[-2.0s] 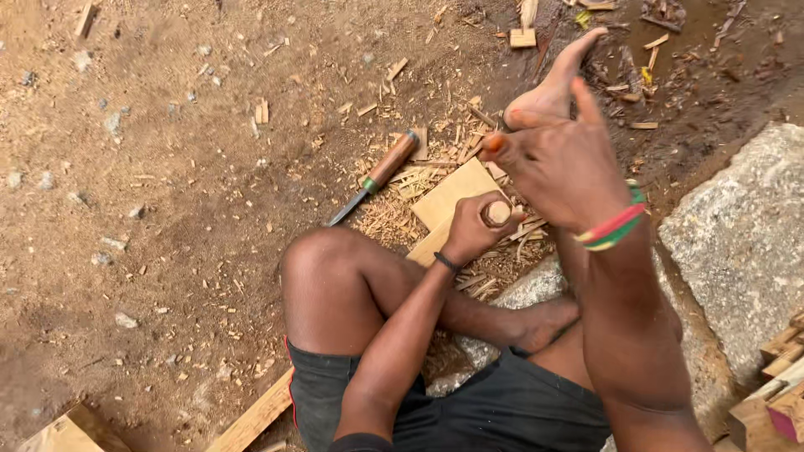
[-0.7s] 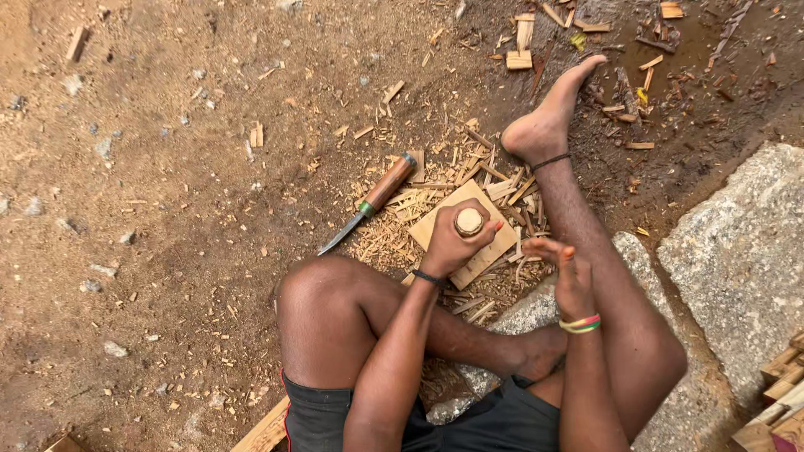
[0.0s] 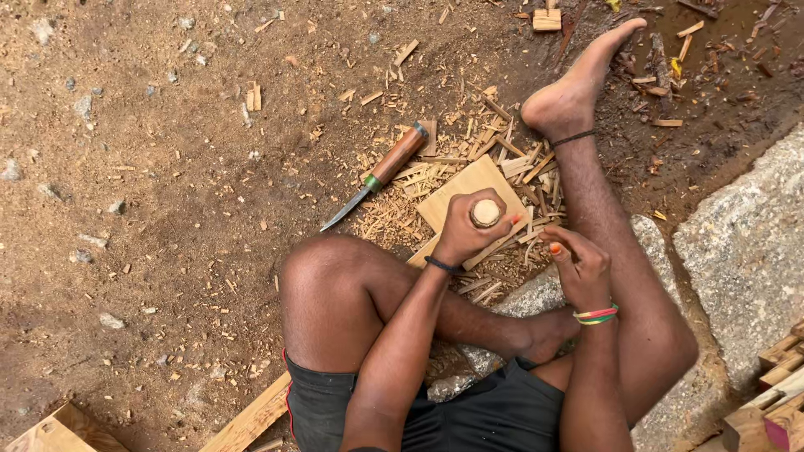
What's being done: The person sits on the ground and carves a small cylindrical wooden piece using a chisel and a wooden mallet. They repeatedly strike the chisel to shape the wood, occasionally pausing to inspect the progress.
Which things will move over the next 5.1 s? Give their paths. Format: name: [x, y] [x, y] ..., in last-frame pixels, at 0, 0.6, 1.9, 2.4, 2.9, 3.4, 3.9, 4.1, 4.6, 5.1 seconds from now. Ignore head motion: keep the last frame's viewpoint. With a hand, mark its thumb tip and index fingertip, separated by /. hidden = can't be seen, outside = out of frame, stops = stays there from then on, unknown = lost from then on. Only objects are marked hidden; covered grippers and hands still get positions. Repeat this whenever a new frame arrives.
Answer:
wide chisel with round wooden handle: [484, 215] [482, 222] [519, 240] [513, 266] [518, 249] [505, 246] [518, 238] [497, 242] [499, 234] [533, 260]
left hand: [514, 216]/[500, 215] [512, 223]/[499, 224] [539, 257]/[523, 239] [553, 271]/[551, 250] [568, 271]/[559, 257] [567, 254]/[551, 233] [564, 243]/[545, 230] [554, 256]/[539, 232] [551, 248]/[537, 225] [575, 294]/[563, 279]
right hand: [548, 243]/[548, 227] [550, 222]/[553, 205] [512, 213]/[504, 206] [535, 253]/[496, 237] [516, 249]/[506, 233] [480, 214]/[486, 201] [524, 191]/[523, 194] [466, 229]/[472, 222] [461, 220]/[479, 212] [540, 282]/[520, 251]

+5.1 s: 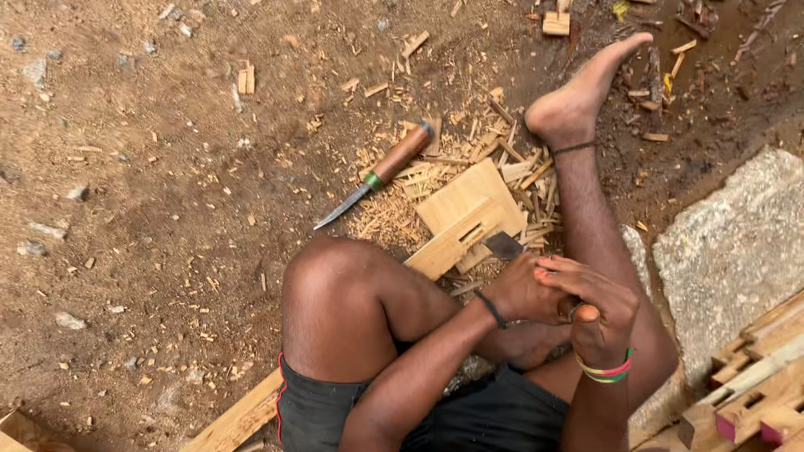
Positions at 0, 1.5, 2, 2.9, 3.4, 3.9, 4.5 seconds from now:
wide chisel with round wooden handle: [535, 275] [500, 257] [528, 260] [504, 252] [507, 251] [538, 283] [495, 231]
left hand: [573, 311]/[562, 296] [563, 271]/[550, 249] [576, 276]/[569, 260] [563, 269]/[551, 245] [559, 268]/[547, 240] [580, 320]/[566, 300] [531, 251]/[515, 231]
right hand: [586, 318]/[548, 277] [509, 233]/[523, 229] [579, 252]/[549, 230] [506, 238]/[505, 228] [521, 202]/[527, 197] [593, 334]/[553, 280] [569, 274]/[550, 245]

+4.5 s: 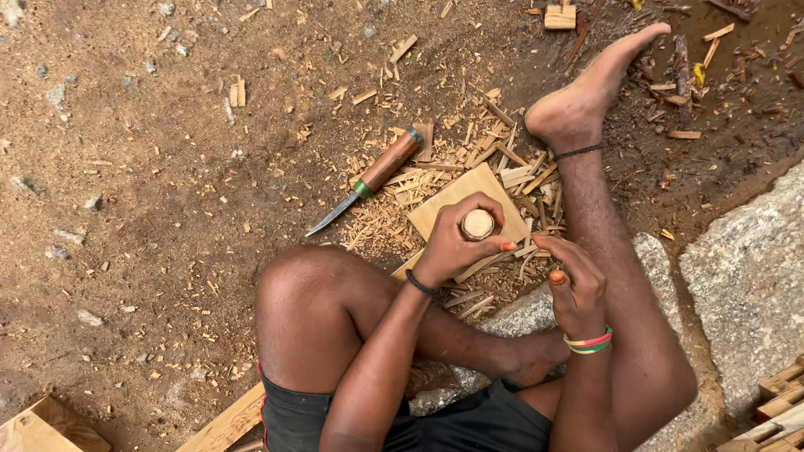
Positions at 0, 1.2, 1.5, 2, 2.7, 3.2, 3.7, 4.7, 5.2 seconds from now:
wide chisel with round wooden handle: [476, 226] [497, 218] [492, 230] [495, 227] [498, 224] [488, 235] [459, 214] [529, 265] [517, 261]
left hand: [513, 246]/[498, 226] [530, 230]/[513, 223] [521, 239]/[504, 235] [503, 252]/[497, 221] [517, 240]/[518, 219] [506, 252]/[502, 240] [501, 223]/[496, 206] [581, 299]/[568, 286] [577, 281]/[560, 268]
right hand: [554, 271]/[542, 240] [548, 249]/[548, 230] [583, 239]/[567, 193] [426, 238]/[478, 252] [522, 166]/[544, 145] [505, 217]/[502, 212] [508, 189]/[488, 179] [567, 287]/[554, 286] [523, 243]/[526, 238]

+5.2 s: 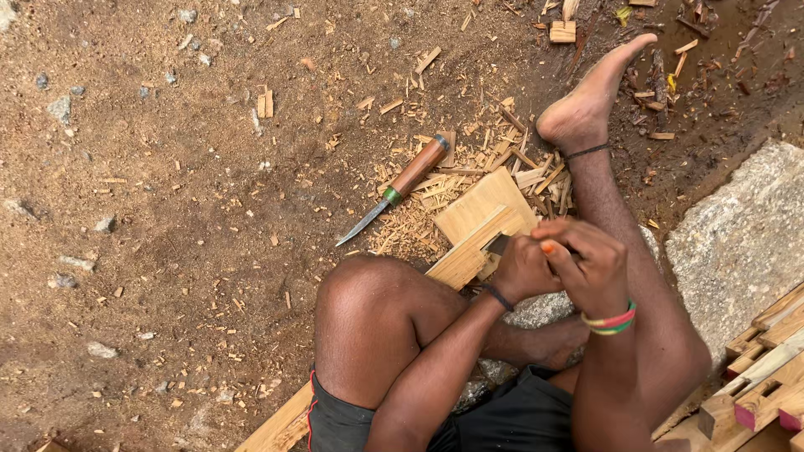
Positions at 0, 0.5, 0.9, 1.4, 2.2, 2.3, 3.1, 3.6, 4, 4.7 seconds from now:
wide chisel with round wooden handle: [520, 255] [536, 251] [511, 251] [506, 244] [524, 252] [524, 254] [538, 246] [534, 249] [531, 240] [516, 187]
left hand: [575, 269]/[559, 258] [577, 265]/[563, 246] [576, 268]/[563, 244] [570, 270]/[558, 248] [574, 277]/[563, 262] [573, 266]/[563, 255] [586, 256]/[570, 239] [583, 261]/[569, 237] [575, 251]/[559, 232] [554, 195]/[536, 182]
right hand: [543, 238]/[540, 233] [737, 270]/[696, 189] [530, 226]/[528, 220] [513, 225]/[518, 221] [563, 258]/[545, 247] [552, 246]/[539, 238] [705, 232]/[641, 156] [600, 241]/[559, 204] [542, 248]/[521, 226] [745, 357]/[704, 297]

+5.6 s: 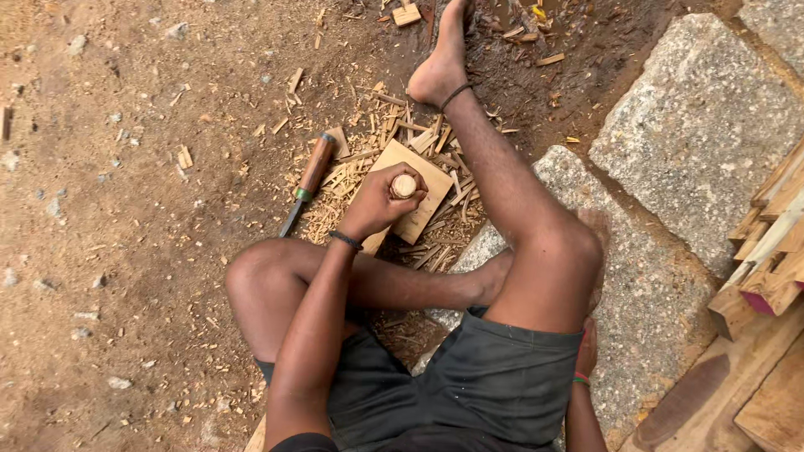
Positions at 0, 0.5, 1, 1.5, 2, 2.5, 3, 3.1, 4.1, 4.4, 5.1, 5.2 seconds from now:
wide chisel with round wooden handle: [402, 190] [395, 188] [418, 204] [431, 200] [436, 202] [438, 197] [437, 188] [436, 190] [440, 191] [439, 194] stops
wooden mallet: [594, 270] [618, 273] [579, 314] [549, 302] [535, 300] [538, 298] [524, 301] [524, 303] [596, 224] [515, 234] [487, 220] [481, 222]
left hand: [418, 201]/[416, 191] [425, 199]/[407, 185] [431, 229]/[434, 205] [441, 224]/[451, 201] [440, 227]/[458, 202] [442, 223]/[463, 193] [447, 214]/[462, 185] [447, 215]/[463, 184] [446, 213]/[460, 191] [446, 217]/[462, 191] [446, 219]/[457, 185] [443, 217]/[455, 192]
right hand: [584, 312]/[579, 305] [589, 311]/[594, 307] [537, 362]/[545, 359] [528, 359]/[546, 354] [520, 355]/[540, 344] [521, 353]/[540, 346] [512, 357]/[532, 344] [513, 358]/[533, 344] [518, 298]/[537, 304] [490, 298]/[526, 279] [489, 284]/[526, 262] [478, 288]/[509, 269]

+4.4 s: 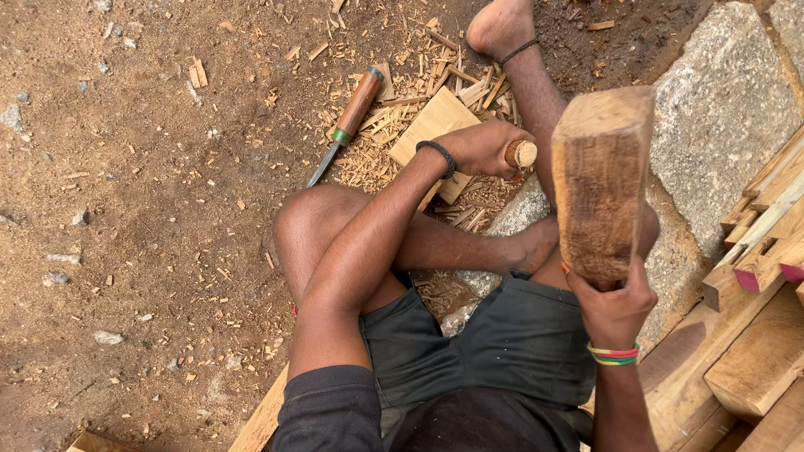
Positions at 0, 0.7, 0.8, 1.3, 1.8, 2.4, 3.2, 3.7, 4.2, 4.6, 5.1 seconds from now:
wide chisel with round wooden handle: [509, 156] [497, 158] [500, 156] [500, 151] [484, 146] [479, 144] [467, 144] [435, 154] [452, 136] [404, 93] [478, 140]
wooden mallet: [603, 201] [559, 187] [558, 188] [726, 189] [552, 165] [562, 159] [547, 140] [503, 145] [623, 220] [643, 278] [611, 257]
left hand: [515, 180]/[534, 155] [514, 183]/[528, 148] [510, 180]/[524, 155] [507, 178]/[523, 155] [492, 171]/[510, 150] [490, 175]/[509, 141] [479, 172]/[483, 153] [461, 162]/[458, 140] [475, 147]/[463, 141] [425, 73]/[412, 77] [499, 158]/[498, 135]
right hand: [569, 264]/[609, 247] [555, 251]/[597, 231] [550, 255]/[583, 237] [613, 255]/[634, 259] [554, 240]/[599, 210] [565, 239]/[611, 210] [538, 212]/[574, 196] [531, 213]/[565, 187] [586, 271]/[610, 264] [599, 296]/[597, 296] [597, 287]/[602, 292]

